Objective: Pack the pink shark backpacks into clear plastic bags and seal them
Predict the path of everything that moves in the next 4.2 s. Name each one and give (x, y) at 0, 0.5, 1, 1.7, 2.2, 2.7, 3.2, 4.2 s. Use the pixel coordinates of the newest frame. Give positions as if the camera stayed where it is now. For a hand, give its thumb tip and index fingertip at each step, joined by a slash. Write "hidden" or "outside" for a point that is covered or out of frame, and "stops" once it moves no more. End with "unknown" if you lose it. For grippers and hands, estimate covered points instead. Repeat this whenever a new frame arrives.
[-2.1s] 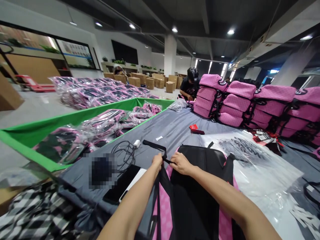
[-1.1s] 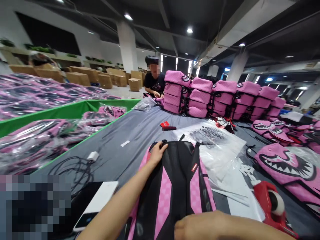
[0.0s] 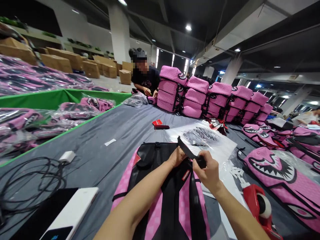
pink and black shark backpack: (165, 197) (164, 205) (162, 197) (167, 196) (165, 211) (161, 198) (162, 194) (159, 179)
left hand: (188, 153)/(190, 155) (187, 161)/(189, 162) (161, 175)/(156, 186) (162, 150)/(158, 146) (158, 164)/(157, 159) (171, 164)/(160, 151) (168, 165)/(169, 155) (160, 150)/(162, 146)
right hand: (195, 157)/(198, 157) (192, 141)/(196, 139) (169, 153)/(170, 142) (174, 156)/(174, 148) (169, 162)/(171, 156) (167, 156)/(168, 149) (180, 153)/(178, 146) (158, 179)/(148, 179)

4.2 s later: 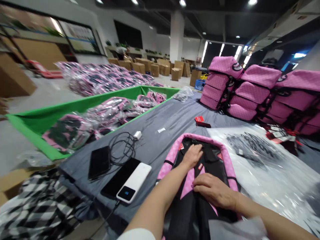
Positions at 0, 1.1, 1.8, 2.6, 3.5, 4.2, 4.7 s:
pink and black shark backpack: (198, 183) (197, 179) (189, 182) (189, 188) (192, 180) (190, 193) (190, 193)
clear plastic bag with black print: (258, 155) (258, 155) (258, 155) (258, 155) (256, 156) (238, 179) (238, 185)
left hand: (201, 152)/(203, 147) (200, 195)/(206, 189) (202, 217)/(205, 196) (204, 188)/(203, 167) (207, 180)/(210, 173) (230, 215)/(218, 213) (208, 196)/(204, 183)
right hand: (198, 184)/(189, 181) outside outside (221, 154)/(219, 155) (256, 150)/(253, 152) (223, 235)/(226, 222) (246, 189)/(249, 195)

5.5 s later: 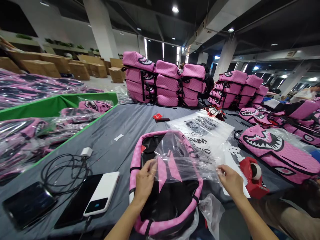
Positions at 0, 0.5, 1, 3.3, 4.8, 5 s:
clear plastic bag with black print: (186, 155) (188, 146) (159, 108) (164, 161) (158, 166) (162, 165)
left hand: (156, 163)/(157, 161) (161, 149)/(157, 154) (131, 128)/(131, 129) (116, 208)/(125, 207) (197, 214)/(203, 211) (199, 215)/(208, 211)
right hand: (219, 168)/(218, 168) (216, 145)/(221, 146) (189, 126)/(188, 125) (207, 161)/(209, 164) (203, 212)/(206, 225) (208, 216)/(209, 223)

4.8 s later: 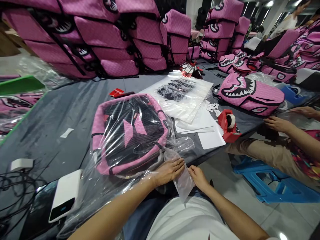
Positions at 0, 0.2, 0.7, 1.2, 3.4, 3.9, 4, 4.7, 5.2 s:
pink and black shark backpack: (132, 132) (132, 132) (131, 131) (130, 131) (127, 137) stops
clear plastic bag with black print: (129, 147) (130, 145) (133, 136) (134, 141) (138, 151) (140, 149) (139, 150) (131, 146) (132, 147)
right hand: (185, 168)/(190, 176) (189, 171)/(192, 174) (187, 116)/(183, 119) (194, 150)/(191, 146) (194, 142)/(196, 147) (203, 156)/(201, 152) (204, 158)/(199, 157) (189, 137)/(190, 139) (194, 137)/(192, 138)

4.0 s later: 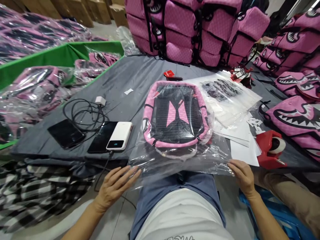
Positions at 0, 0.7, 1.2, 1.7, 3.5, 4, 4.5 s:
clear plastic bag with black print: (178, 130) (177, 124) (177, 125) (179, 123) hidden hidden (175, 122)
left hand: (127, 176)/(139, 174) (130, 147)/(131, 142) (171, 153)/(169, 156) (174, 141)/(170, 147) unknown
right hand: (231, 168)/(227, 165) (229, 141)/(224, 143) (233, 144)/(227, 143) (234, 143)/(229, 144) (283, 159)/(280, 163) (280, 157)/(278, 163) (262, 159)/(261, 172)

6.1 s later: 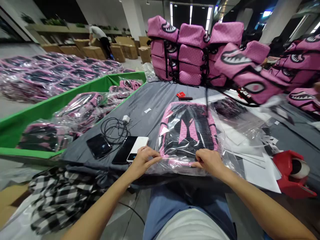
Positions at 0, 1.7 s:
right hand: (190, 162)/(199, 162) (273, 177)/(278, 195)

